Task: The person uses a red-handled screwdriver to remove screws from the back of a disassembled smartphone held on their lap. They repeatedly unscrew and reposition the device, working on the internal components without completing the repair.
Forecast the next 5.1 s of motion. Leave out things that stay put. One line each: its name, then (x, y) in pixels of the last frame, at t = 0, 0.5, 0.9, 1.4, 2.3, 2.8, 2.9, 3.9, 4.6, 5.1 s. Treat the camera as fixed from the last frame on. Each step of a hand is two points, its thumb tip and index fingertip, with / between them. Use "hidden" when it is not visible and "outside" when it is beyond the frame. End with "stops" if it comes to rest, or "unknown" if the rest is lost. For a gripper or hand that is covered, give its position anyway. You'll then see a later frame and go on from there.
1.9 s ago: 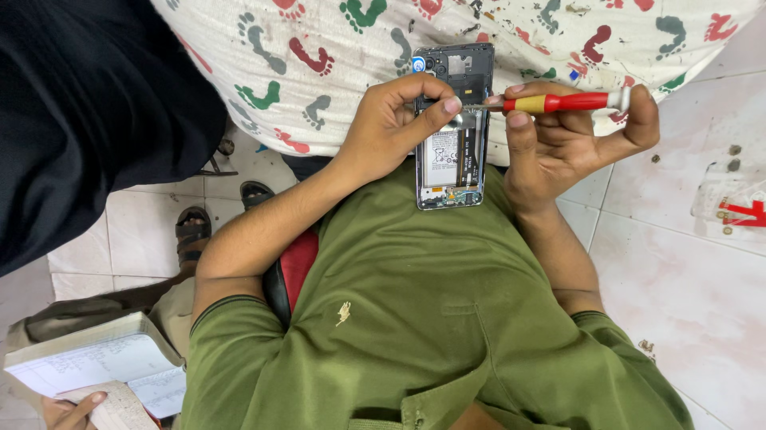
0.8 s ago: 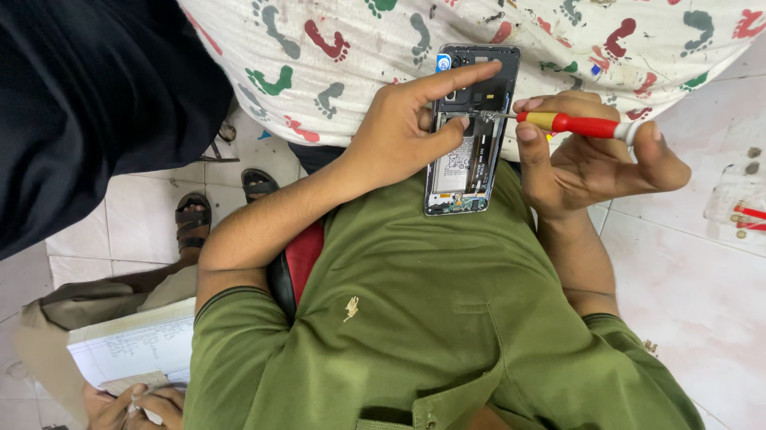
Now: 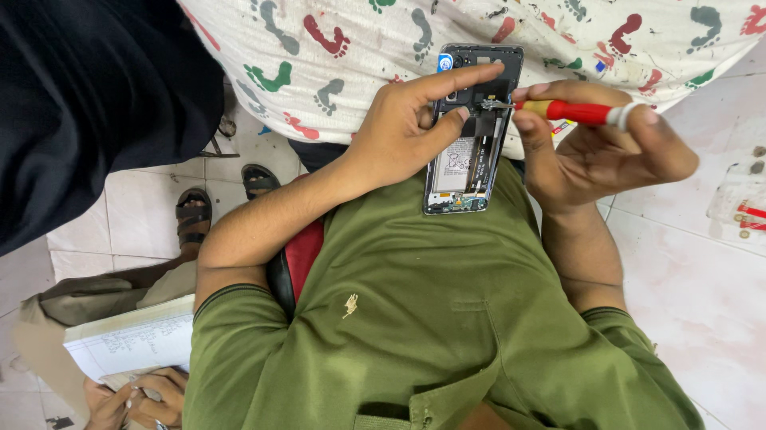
disassembled smartphone: (470, 129) (470, 122) (469, 124) (467, 125) (466, 120) (464, 114) (464, 115) (464, 122) (464, 124) (454, 126)
red-handled screwdriver: (563, 110) (572, 125) (575, 121) (580, 102) (582, 112) (585, 107) (578, 109) (556, 119) (525, 118) (499, 113)
left hand: (456, 117)/(488, 71) (462, 105)/(493, 59) (464, 109)/(492, 79) (474, 122)/(483, 109) (471, 114)/(478, 104) (469, 110)/(473, 101) (468, 111)/(474, 102) (474, 125)/(488, 57) (464, 121)/(486, 57) (438, 110)/(472, 64)
right hand: (522, 111)/(634, 116) (540, 131)/(628, 109) (550, 121)/(645, 102) (549, 110)/(658, 95) (553, 114)/(663, 111) (558, 107)/(663, 104) (554, 108)/(657, 105) (520, 106)/(618, 129) (484, 117)/(596, 122) (465, 116)/(541, 116)

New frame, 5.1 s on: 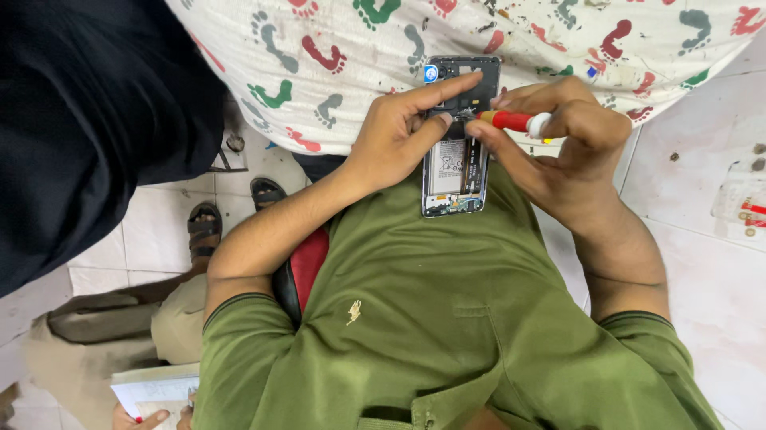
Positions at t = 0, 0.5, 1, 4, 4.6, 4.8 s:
red-handled screwdriver: (505, 119) (521, 123) (517, 139) (465, 107) (466, 102) (471, 98)
right hand: (471, 125)/(548, 119) (481, 122)/(582, 113) (475, 139)/(575, 138) (480, 100)/(470, 100) (483, 95)/(472, 96) (484, 94)/(473, 97)

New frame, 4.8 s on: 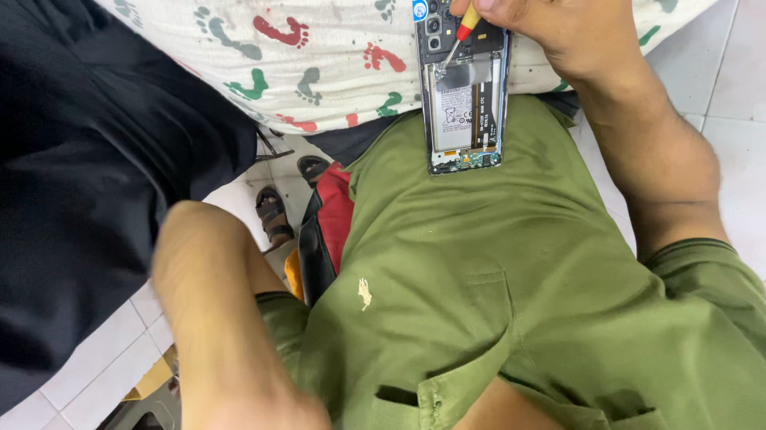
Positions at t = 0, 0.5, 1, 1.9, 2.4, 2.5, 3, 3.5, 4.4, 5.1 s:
disassembled smartphone: (463, 79) (465, 78) (450, 73) (438, 73) (441, 72) (442, 72) (444, 74) (444, 76) (451, 83) (453, 89)
red-handled screwdriver: (472, 14) (495, 7) outside outside outside outside outside (558, 8) (534, 37) (480, 66)
left hand: outside (435, 12)/outside (448, 43)/(467, 17) (447, 37)/(450, 24) (443, 36)/(440, 26) (443, 39)/(441, 29) (444, 42)/(444, 34) (445, 40)/(443, 36) (304, 91)/outside (308, 109)/outside
right hand: (486, 5)/(475, 11) (498, 19)/outside outside outside (535, 6)/outside (537, 10)/outside (536, 11)/outside (537, 24)/outside (507, 54)/(619, 22) (449, 95)/(531, 63)

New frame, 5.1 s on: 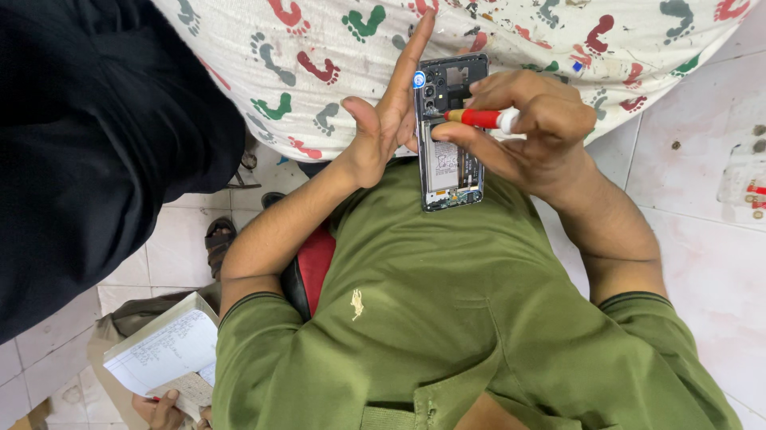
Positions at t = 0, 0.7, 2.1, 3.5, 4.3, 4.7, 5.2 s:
red-handled screwdriver: (476, 117) (466, 121) (449, 130) (566, 98) (552, 118) (544, 131) (565, 149)
left hand: (329, 121)/(420, 22) (333, 111)/(424, 22) (358, 105)/(434, 34) (461, 142)/(456, 107) (459, 146)/(456, 128) (459, 140)/(458, 124) (452, 133)/(452, 123)
right hand: (446, 138)/(518, 119) (446, 136)/(504, 116) (445, 147)/(479, 128) (554, 103)/(699, 60) (526, 113)/(634, 104) (510, 120)/(613, 133) (533, 143)/(596, 123)

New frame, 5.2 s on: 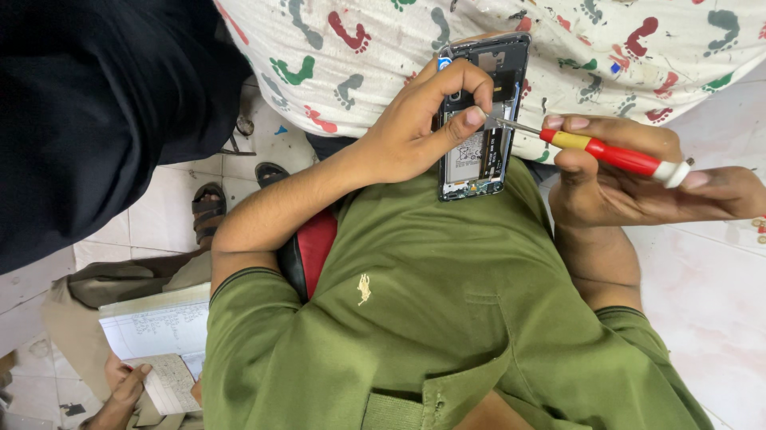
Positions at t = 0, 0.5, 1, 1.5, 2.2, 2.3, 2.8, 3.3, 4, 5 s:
red-handled screwdriver: (594, 147) (589, 148) (579, 141) (590, 104) (571, 89) (568, 87) (571, 101) (572, 81) (557, 86) (611, 110)
left hand: (483, 117)/(481, 107) (481, 114)/(481, 106) (480, 110)/(479, 102) (488, 114)/(461, 7) (456, 113)/(478, 23) (457, 112)/(480, 20) (444, 111)/(488, 30) (452, 107)/(487, 26) (459, 104)/(500, 22) (471, 85)/(503, 43)
right hand: (561, 137)/(631, 123) (562, 134)/(610, 128) (550, 134)/(604, 123) (554, 100)/(623, 88) (526, 84)/(579, 58) (528, 94)/(582, 59) (527, 101)/(592, 58) (515, 75)/(571, 62) (499, 83)/(580, 80) (587, 107)/(733, 108)

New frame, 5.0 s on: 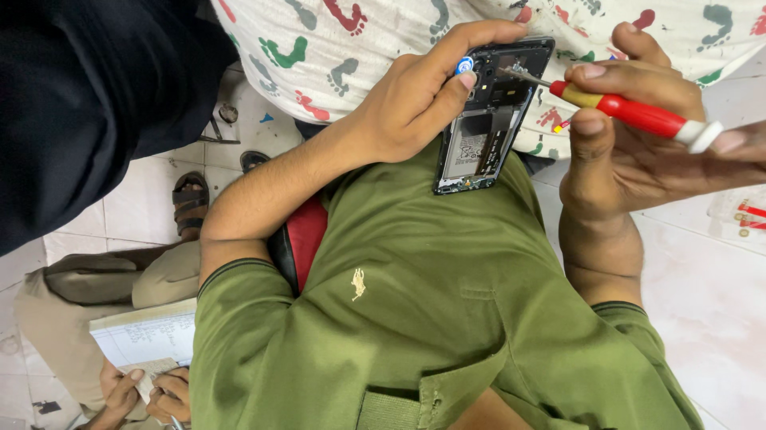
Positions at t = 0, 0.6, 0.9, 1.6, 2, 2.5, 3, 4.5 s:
disassembled smartphone: (488, 117) (490, 117) (488, 116) (488, 112) (486, 113) (487, 110) (485, 109) (474, 107)
red-handled screwdriver: (608, 105) (598, 103) (595, 111) (590, 135) (573, 142) (613, 120) (584, 101) (547, 89)
left hand: (466, 75)/(500, 32) (490, 118)/(500, 81) (492, 118)/(494, 96) (481, 91)/(481, 82) (482, 88)/(481, 79) (477, 92)/(492, 36) (482, 92)/(480, 12) (475, 87)/(473, 20)
right hand: (584, 101)/(731, 105) (581, 105)/(733, 86) (570, 112)/(725, 99) (559, 129)/(713, 152) (549, 143)/(607, 153) (587, 116)/(685, 114) (554, 102)/(635, 123) (507, 90)/(595, 95)

